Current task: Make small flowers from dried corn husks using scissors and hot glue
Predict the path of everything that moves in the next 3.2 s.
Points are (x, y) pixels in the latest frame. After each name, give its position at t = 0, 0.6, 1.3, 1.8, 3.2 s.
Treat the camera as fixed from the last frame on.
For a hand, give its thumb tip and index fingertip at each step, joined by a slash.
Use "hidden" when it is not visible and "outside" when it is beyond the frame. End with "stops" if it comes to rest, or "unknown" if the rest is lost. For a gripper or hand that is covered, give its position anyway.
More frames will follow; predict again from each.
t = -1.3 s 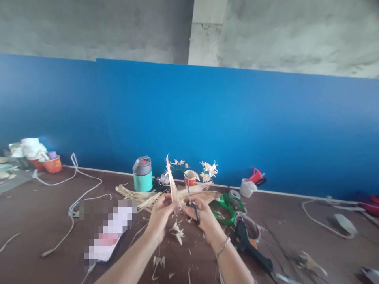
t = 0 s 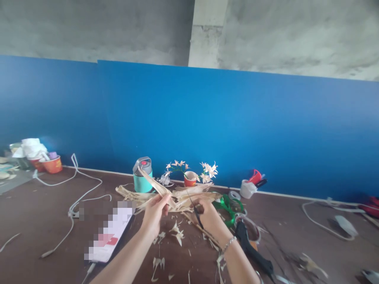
black-handled scissors: (196, 211) (191, 215) (184, 215) stops
right hand: (190, 216)/(190, 209) (183, 221)/(185, 218) (177, 222)/(179, 220) (177, 220)/(180, 220) (178, 225)/(183, 224)

